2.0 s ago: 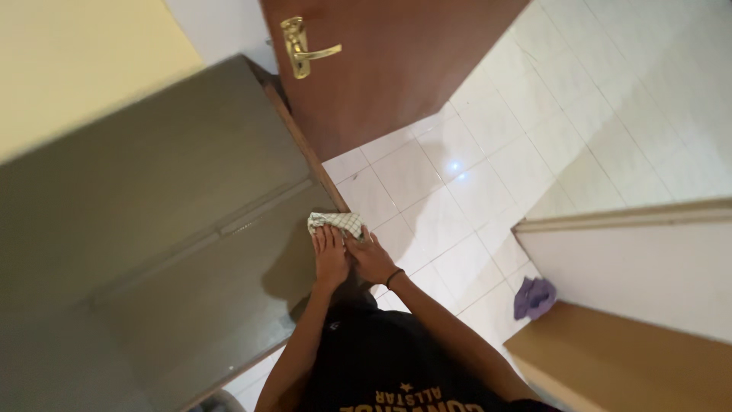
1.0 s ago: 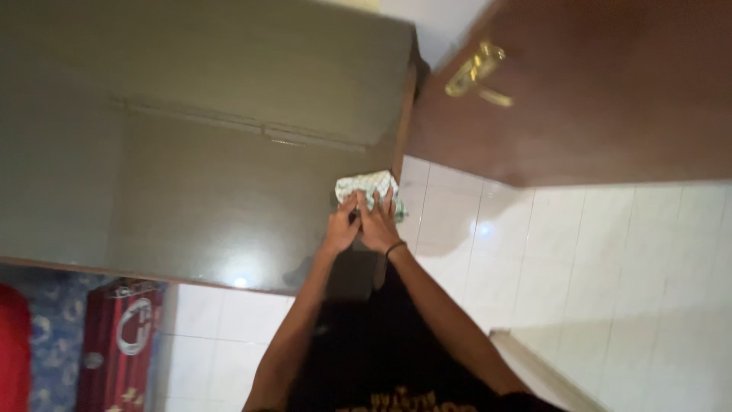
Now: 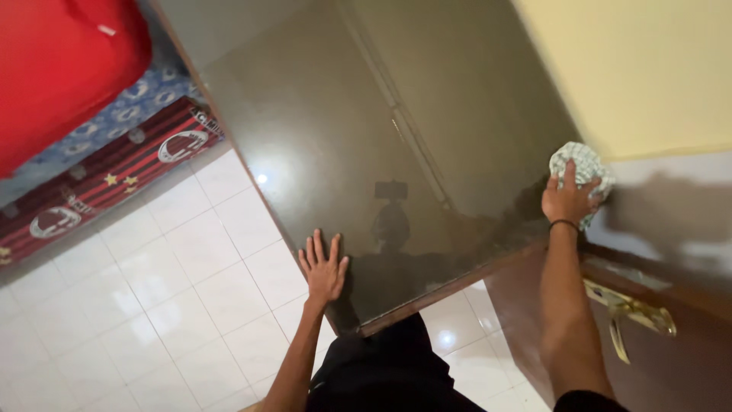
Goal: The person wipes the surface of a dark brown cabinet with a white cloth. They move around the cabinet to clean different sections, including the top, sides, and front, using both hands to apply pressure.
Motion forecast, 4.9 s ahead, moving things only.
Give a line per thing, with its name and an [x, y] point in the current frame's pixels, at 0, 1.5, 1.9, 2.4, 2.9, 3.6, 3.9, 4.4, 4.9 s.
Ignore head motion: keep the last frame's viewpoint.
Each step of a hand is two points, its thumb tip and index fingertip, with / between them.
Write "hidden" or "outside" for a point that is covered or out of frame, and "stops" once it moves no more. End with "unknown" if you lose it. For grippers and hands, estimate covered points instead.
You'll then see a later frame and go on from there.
white and green checkered cloth: [580, 173] [323, 265] [304, 226] [269, 179] [248, 132] [179, 2] outside [229, 66] [246, 70]
left hand: [345, 260]/[336, 238] [271, 276]/[275, 265] [259, 235]/[265, 224] [236, 194]/[239, 178] [221, 144]/[220, 129] [119, 38]/[122, 21] [116, 8]/outside outside outside
right hand: [549, 179]/[569, 163] [305, 268]/[310, 253] [286, 232]/[287, 211] [249, 190]/[249, 166] [228, 144]/[223, 120] [156, 6]/outside outside [207, 58]/[234, 45] [224, 59]/[257, 55]

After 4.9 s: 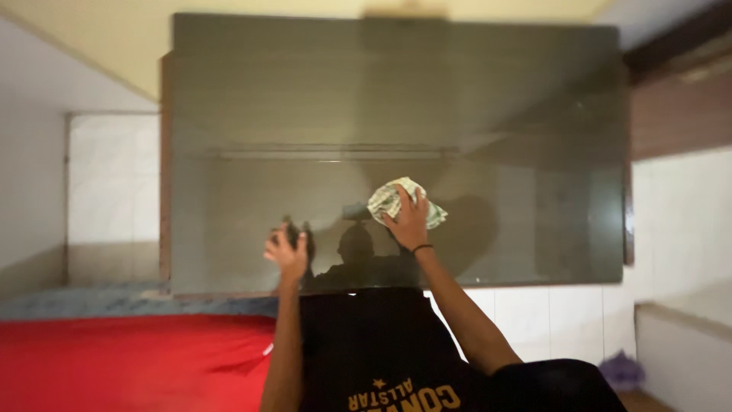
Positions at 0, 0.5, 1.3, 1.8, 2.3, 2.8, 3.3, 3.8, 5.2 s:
white and green checkered cloth: [404, 203] [438, 218] [415, 248] [412, 251] [414, 268] [383, 296] [386, 296] [399, 312] [393, 265]
left hand: [304, 234]/[284, 221] [321, 233]/[316, 214] [319, 253]/[315, 223] [309, 274]/[306, 237] [350, 286]/[362, 255] [349, 272]/[367, 258] [351, 276]/[369, 259] [348, 309]/[373, 285] [379, 277]/[390, 273]
right hand: [384, 215]/[398, 187] [409, 222]/[432, 204] [395, 244]/[414, 229] [393, 250]/[409, 236] [395, 265]/[412, 254] [361, 297]/[377, 281] [365, 296]/[383, 280] [384, 301]/[403, 296] [385, 273]/[412, 275]

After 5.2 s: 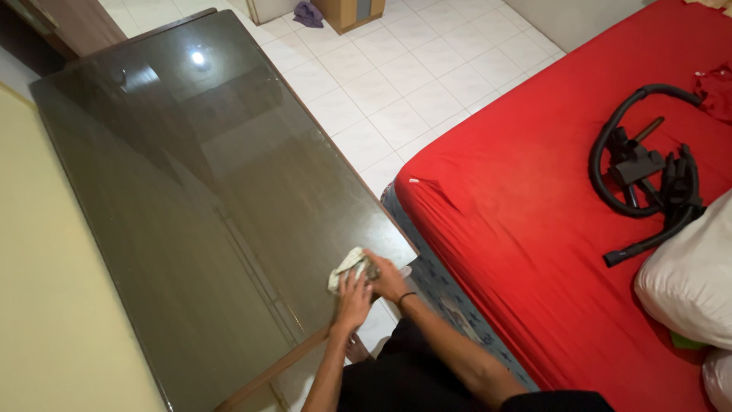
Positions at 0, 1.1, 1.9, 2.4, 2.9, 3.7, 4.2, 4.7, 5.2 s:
white and green checkered cloth: [356, 270] [305, 298] [398, 262] [302, 281] [327, 287] [288, 338] [356, 295] [395, 282] [365, 282]
left hand: [370, 285]/[364, 269] [331, 302]/[314, 293] [413, 276]/[413, 254] [321, 290]/[306, 277] [351, 296]/[332, 283] [309, 329]/[291, 332] [381, 297]/[361, 285] [420, 296]/[397, 270] [393, 282]/[365, 270]
right hand: [366, 283]/[364, 249] [421, 256]/[431, 233] [431, 280]/[422, 252] [435, 263]/[441, 236] [442, 265]/[447, 238] [442, 267]/[447, 240] [432, 272]/[439, 243] [434, 270]/[438, 243] [413, 280]/[395, 272]

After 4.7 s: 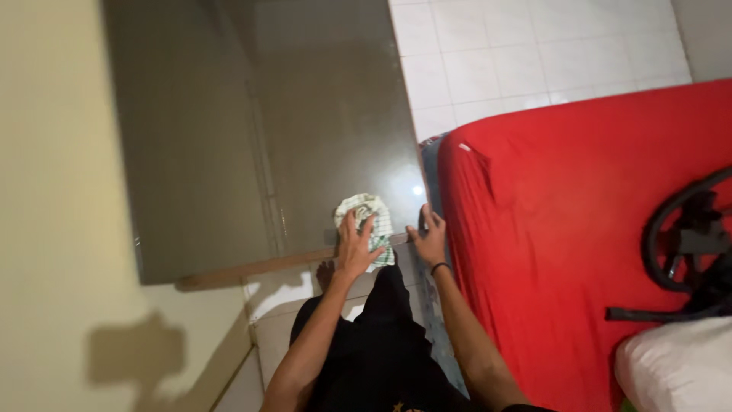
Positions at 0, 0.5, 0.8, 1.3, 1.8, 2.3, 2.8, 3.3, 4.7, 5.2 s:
white and green checkered cloth: [365, 225] [333, 214] [337, 210] [330, 219] [343, 202] [364, 158] [370, 148] [362, 119] outside outside
left hand: [385, 250]/[372, 215] [364, 226]/[338, 201] [364, 227]/[346, 196] [362, 233]/[340, 202] [373, 229]/[355, 195] [384, 189]/[368, 151] [396, 173]/[377, 139] [392, 144]/[369, 114] [426, 22]/outside outside
right hand: [408, 228]/[425, 204] [384, 231]/[368, 214] [383, 232]/[366, 217] [376, 217]/[365, 202] [360, 206]/[356, 178] [385, 177]/[375, 145] [395, 167]/[384, 149] [390, 138]/[376, 109] [439, 15]/outside outside

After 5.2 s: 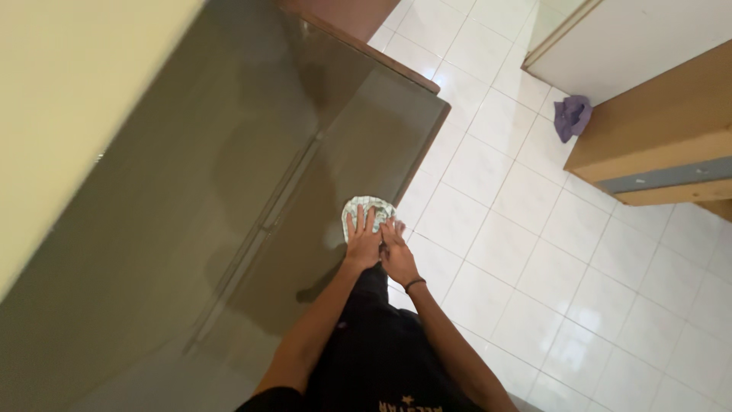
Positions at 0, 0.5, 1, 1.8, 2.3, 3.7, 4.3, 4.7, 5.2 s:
white and green checkered cloth: [368, 219] [395, 174] [400, 120] [399, 155] [339, 215] [315, 218] [365, 152] [365, 156] [255, 288]
left hand: [381, 245]/[384, 221] [412, 199]/[416, 178] [429, 126]/[419, 102] [425, 154]/[408, 135] [364, 203]/[334, 198] [349, 255]/[327, 244] [367, 266]/[345, 248] [352, 305]/[326, 299] [304, 359]/[274, 367]
right hand: [386, 249]/[382, 224] [425, 199]/[422, 175] [456, 151]/[455, 131] [481, 131]/[469, 122] [406, 181]/[396, 184] [327, 238]/[303, 229] [364, 169]/[346, 153] [361, 170]/[352, 148] [273, 307]/[252, 299]

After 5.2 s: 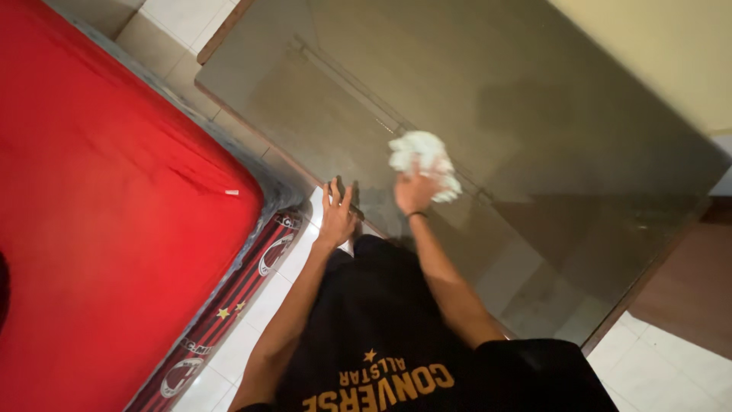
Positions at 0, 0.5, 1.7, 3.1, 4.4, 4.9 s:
white and green checkered cloth: [423, 162] [418, 147] [434, 56] outside [467, 39] [369, 93]
left hand: [354, 215]/[350, 186] [364, 165]/[359, 134] [268, 31]/[270, 28] outside outside [301, 73]/[303, 54]
right hand: [401, 180]/[411, 160] [405, 168]/[409, 147] [423, 73]/[428, 54] outside [449, 44]/[471, 35] [361, 115]/[363, 90]

